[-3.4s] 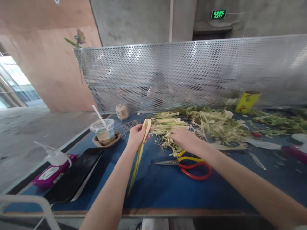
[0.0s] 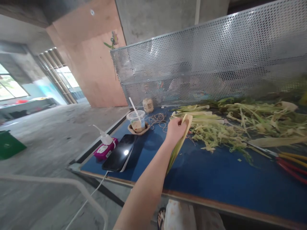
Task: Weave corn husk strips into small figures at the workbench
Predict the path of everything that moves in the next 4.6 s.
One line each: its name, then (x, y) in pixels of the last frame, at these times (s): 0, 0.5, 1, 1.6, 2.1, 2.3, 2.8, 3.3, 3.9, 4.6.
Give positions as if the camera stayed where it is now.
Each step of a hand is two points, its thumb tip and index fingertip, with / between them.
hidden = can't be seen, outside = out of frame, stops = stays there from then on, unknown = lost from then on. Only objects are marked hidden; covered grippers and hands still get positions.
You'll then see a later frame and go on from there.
wide corn husk leaf: (179, 144) (188, 154) (211, 159) (220, 167) (221, 169) (229, 170) (229, 168) (237, 166) (229, 164) (226, 162)
left hand: (188, 121)/(189, 124) (196, 124)/(195, 132) (202, 127)/(200, 128) (209, 132)/(208, 134) (209, 134)/(204, 137) (211, 137)/(205, 140) (209, 136)/(206, 141) (214, 135)/(204, 139) (212, 135)/(206, 135) (214, 136)/(208, 129)

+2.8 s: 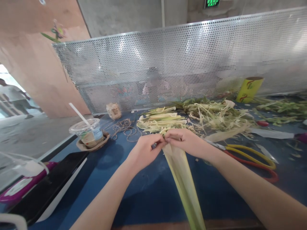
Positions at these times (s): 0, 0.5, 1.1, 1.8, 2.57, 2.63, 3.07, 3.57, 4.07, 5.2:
wide corn husk leaf: (184, 179) (190, 176) (184, 173) (182, 172) (185, 168) (185, 168) (193, 148) (196, 143) (188, 172) (191, 141)
thin green husk strip: hidden hidden hidden hidden hidden hidden (184, 196) (117, 175) (160, 187) (160, 187)
left hand: (165, 143)/(163, 149) (168, 142)/(160, 147) (167, 142)/(163, 142) (170, 142)/(166, 134) (172, 146)/(171, 144) (171, 145)/(171, 146) (188, 184)/(182, 195) (156, 145)/(151, 148) (158, 136)/(155, 136) (185, 184)/(191, 187)
right hand: (168, 140)/(167, 144) (168, 138)/(173, 142) (170, 133)/(174, 139) (175, 127)/(184, 133) (179, 123)/(187, 130) (180, 122)/(188, 129) (193, 112)/(204, 118) (201, 108)/(208, 115) (172, 133)/(169, 134) (199, 113)/(195, 114)

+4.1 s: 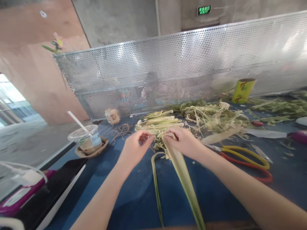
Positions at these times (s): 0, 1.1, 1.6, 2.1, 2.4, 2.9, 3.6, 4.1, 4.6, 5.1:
wide corn husk leaf: (184, 176) (188, 144) (197, 149) (189, 181) (190, 181) (184, 184) (180, 184) (184, 183) (180, 185) (176, 182)
pale green husk strip: hidden (184, 181) (157, 188) (167, 192) stops
left hand: (155, 140)/(152, 140) (177, 187)/(184, 190) (154, 149)/(153, 155) (167, 145)/(162, 150) (165, 145)/(160, 154) (162, 144)/(156, 155) (158, 149)/(160, 154) (158, 151)/(157, 155) (158, 151)/(155, 156) (158, 148)/(155, 154)
right hand: (168, 137)/(166, 139) (194, 116)/(191, 117) (197, 114)/(194, 118) (165, 145)/(165, 141) (165, 142)/(167, 149) (164, 142)/(166, 150) (167, 147)/(171, 153) (168, 149)/(171, 153) (167, 150)/(171, 151) (166, 148)/(171, 149)

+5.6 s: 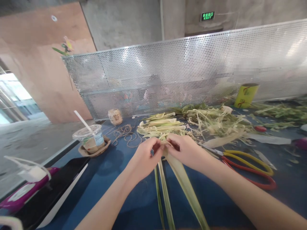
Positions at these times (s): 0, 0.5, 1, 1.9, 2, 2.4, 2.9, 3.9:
wide corn husk leaf: (185, 184) (194, 183) (192, 181) (177, 180) (176, 179) (182, 179) (210, 130) (185, 183)
narrow pale husk strip: hidden hidden hidden hidden hidden hidden (90, 182) (148, 192)
left hand: (162, 146)/(161, 151) (163, 150)/(160, 155) (158, 152)/(155, 156) (169, 147)/(164, 151) (167, 148)/(161, 153) (170, 152)/(172, 154) (133, 151)/(130, 159) (163, 148)/(161, 157)
right hand: (169, 146)/(175, 149) (167, 148)/(171, 155) (169, 151)/(174, 154) (169, 139)/(173, 145) (169, 138)/(173, 145) (173, 131)/(177, 138) (228, 108)/(222, 112) (171, 147)/(176, 154)

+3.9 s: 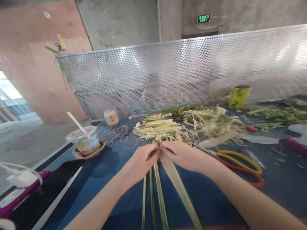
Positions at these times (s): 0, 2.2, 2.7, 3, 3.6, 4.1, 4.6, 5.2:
wide corn husk leaf: (178, 185) (199, 146) (181, 132) (163, 119) hidden hidden hidden hidden
thin green husk strip: (152, 197) (152, 197) (152, 197) (152, 197) (152, 197) (152, 197) (152, 197) (159, 201)
pale green husk strip: (160, 195) (160, 195) (160, 195) (160, 195) (156, 196) (155, 200) (154, 197) (161, 201)
narrow pale husk strip: (144, 199) (144, 199) (144, 199) (144, 199) (144, 199) (144, 199) (133, 205) (139, 204)
pale husk strip: hidden hidden (179, 189) (144, 186) (148, 193) (150, 192) (152, 197) (155, 197)
right hand: (165, 149)/(171, 156) (193, 118)/(194, 118) (187, 116)/(186, 117) (170, 109)/(171, 110) (151, 153)/(149, 153) (153, 155)/(153, 156) (156, 151)/(152, 149) (164, 159)/(161, 161)

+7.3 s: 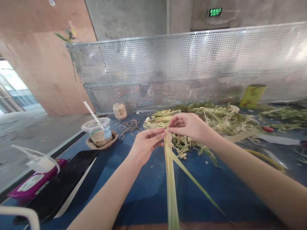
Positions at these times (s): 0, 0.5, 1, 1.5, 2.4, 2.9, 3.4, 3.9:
thin green husk strip: (193, 179) (201, 177) (206, 176) (189, 183) (195, 166) (191, 171) (191, 178) (191, 180)
pale green husk strip: (172, 179) (183, 158) (186, 159) (184, 177) (190, 176) (183, 179) (188, 176) (188, 178)
narrow pale husk strip: (169, 182) (193, 180) (201, 181) (184, 188) (188, 186) (191, 186) (188, 182) (187, 183)
pale husk strip: (170, 180) (181, 157) (184, 158) (182, 175) (188, 176) (180, 174) (186, 175) (186, 175)
left hand: (168, 134)/(166, 130) (165, 134)/(162, 129) (165, 132)/(160, 129) (162, 131)/(157, 129) (167, 134)/(162, 130) (165, 130)/(160, 129) (164, 131)/(159, 129) (164, 130)/(149, 121)
right hand: (168, 130)/(170, 128) (164, 131)/(164, 129) (166, 130)/(164, 131) (162, 136)/(156, 128) (168, 129)/(162, 128) (168, 127)/(167, 126) (165, 131)/(167, 127) (166, 130)/(161, 127)

